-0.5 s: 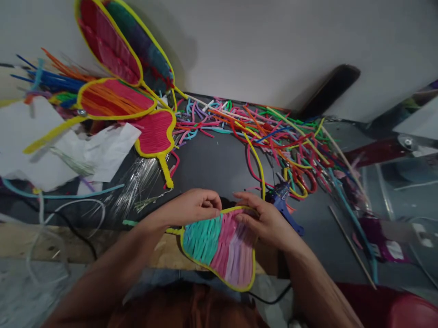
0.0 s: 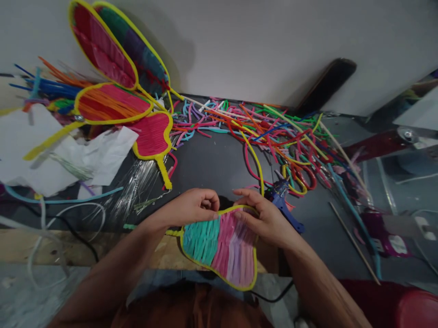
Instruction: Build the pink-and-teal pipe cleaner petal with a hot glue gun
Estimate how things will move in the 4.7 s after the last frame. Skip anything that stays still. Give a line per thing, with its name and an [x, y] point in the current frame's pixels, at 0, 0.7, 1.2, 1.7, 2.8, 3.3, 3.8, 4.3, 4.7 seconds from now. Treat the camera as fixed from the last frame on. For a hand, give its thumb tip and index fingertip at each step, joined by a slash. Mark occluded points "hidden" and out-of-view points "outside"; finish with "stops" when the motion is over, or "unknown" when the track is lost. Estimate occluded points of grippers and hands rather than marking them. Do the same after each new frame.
pink-and-teal pipe cleaner petal: [222, 244] [221, 247] [221, 246] [222, 249] [227, 247] [227, 247] [226, 246] [229, 250] [228, 250]
left hand: [216, 217]/[216, 213] [214, 218]/[217, 213] [214, 217]/[216, 213] [213, 218]/[217, 214] [213, 216]/[215, 220] [216, 215]/[214, 219] [224, 217]/[223, 222] [228, 222]/[226, 226] [224, 220]/[226, 225]
right hand: [237, 213]/[232, 192] [232, 215]/[222, 200] [230, 202]/[233, 211] [232, 214]/[235, 220] [239, 205]/[239, 216] [236, 234]/[231, 211] [234, 231]/[228, 214] [247, 206]/[246, 219] [242, 217]/[243, 222]

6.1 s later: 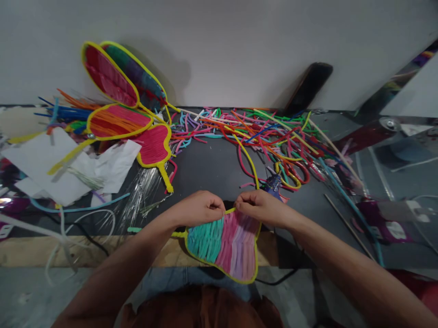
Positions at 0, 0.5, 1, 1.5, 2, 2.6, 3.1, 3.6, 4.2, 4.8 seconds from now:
blue hot glue gun: [274, 189] [274, 189] [274, 189] [274, 189] [272, 193] [297, 196] [260, 231] [250, 229] [251, 230] [281, 222]
left hand: [218, 213]/[219, 221] [219, 213]/[223, 219] [214, 214]/[217, 217] [214, 213]/[213, 215] stops
right hand: [236, 206]/[242, 215] [232, 214]/[233, 217] [233, 213]/[235, 216] [233, 206]/[233, 209] [273, 203]/[277, 190] [294, 206]/[304, 185] [265, 243]/[256, 222] [257, 241]/[245, 220] [254, 239]/[244, 221] [278, 227]/[272, 208]

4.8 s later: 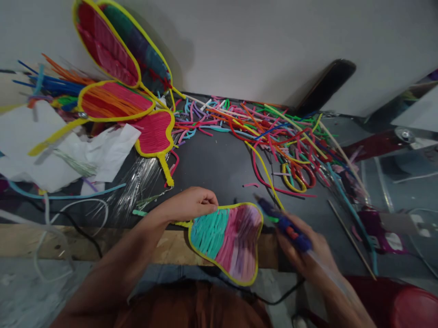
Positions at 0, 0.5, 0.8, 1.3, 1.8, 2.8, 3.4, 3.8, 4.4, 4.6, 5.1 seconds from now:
pink-and-teal pipe cleaner petal: [227, 241] [227, 241] [225, 242] [226, 242] [230, 248] [229, 252] [227, 246] [207, 199] [197, 187] [219, 204] [228, 257]
blue hot glue gun: [286, 226] [302, 200] stops
left hand: [216, 209]/[215, 213] [216, 211]/[217, 212] [216, 210]/[217, 213] [213, 212]/[217, 215] [218, 218]/[221, 222] [219, 220]/[222, 225] [217, 219]/[213, 222] [179, 190]/[174, 189] [172, 185]/[169, 184] [197, 194]/[195, 194] [223, 221]/[223, 223]
right hand: [282, 230]/[277, 211] [263, 215]/[258, 200] [224, 223]/[224, 207] [233, 216]/[228, 203] [237, 219]/[234, 227] [237, 210]/[237, 223] [263, 194]/[251, 205] [257, 222]/[251, 213] [270, 203]/[262, 195] [272, 188]/[261, 179] [235, 228]/[247, 235]

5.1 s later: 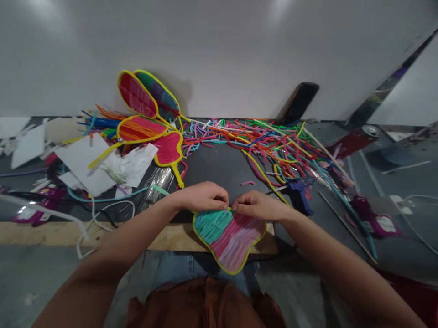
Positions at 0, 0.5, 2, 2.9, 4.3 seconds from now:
pink-and-teal pipe cleaner petal: [229, 234] [231, 242] [234, 240] [235, 240] [217, 218]
left hand: [224, 207]/[225, 210] [225, 209]/[223, 213] [203, 207]/[198, 195] [225, 204]/[215, 204] [199, 182]/[193, 182]
right hand: [232, 210]/[244, 218] [238, 216]/[239, 226] [237, 212]/[236, 220] [244, 203]/[240, 220] [263, 192]/[248, 197]

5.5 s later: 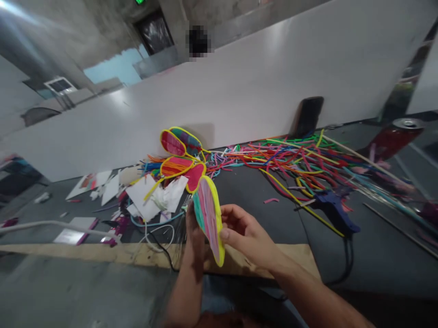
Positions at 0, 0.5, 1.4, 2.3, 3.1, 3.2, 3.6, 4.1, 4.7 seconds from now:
pink-and-teal pipe cleaner petal: [208, 217] [210, 210] [241, 230] [242, 237] stops
blue hot glue gun: [333, 207] [333, 207] [333, 207] [318, 200] [275, 215] [273, 215] [278, 217] [297, 210] [295, 200]
right hand: [219, 234]/[216, 215] [253, 203]/[256, 222] [327, 219]/[334, 207] [312, 210]/[308, 212] [274, 225]/[265, 208] [271, 224]/[262, 206] [276, 225]/[267, 207] [289, 219]/[286, 200] [251, 214]/[249, 203]

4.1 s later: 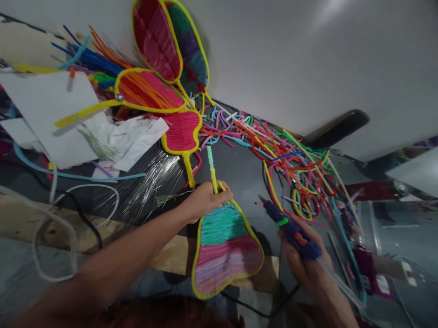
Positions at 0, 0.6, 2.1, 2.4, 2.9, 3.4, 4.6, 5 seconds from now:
pink-and-teal pipe cleaner petal: [224, 247] [225, 248] [234, 242] [232, 237] [227, 236] [231, 260] [237, 257] [242, 257]
blue hot glue gun: [292, 231] [284, 213] stops
left hand: [235, 194]/[230, 197] [235, 193]/[230, 196] [236, 195]/[226, 192] [234, 188]/[220, 185] [227, 189]/[213, 186] [222, 242]/[230, 234] [248, 228]/[248, 223] [249, 230]/[249, 227]
right hand: [283, 239]/[287, 217] [244, 218]/[243, 201] [246, 204]/[237, 211] [254, 210]/[237, 210] [255, 230]/[244, 219] [247, 232]/[235, 227] [255, 231]/[251, 221] [260, 227]/[252, 223]

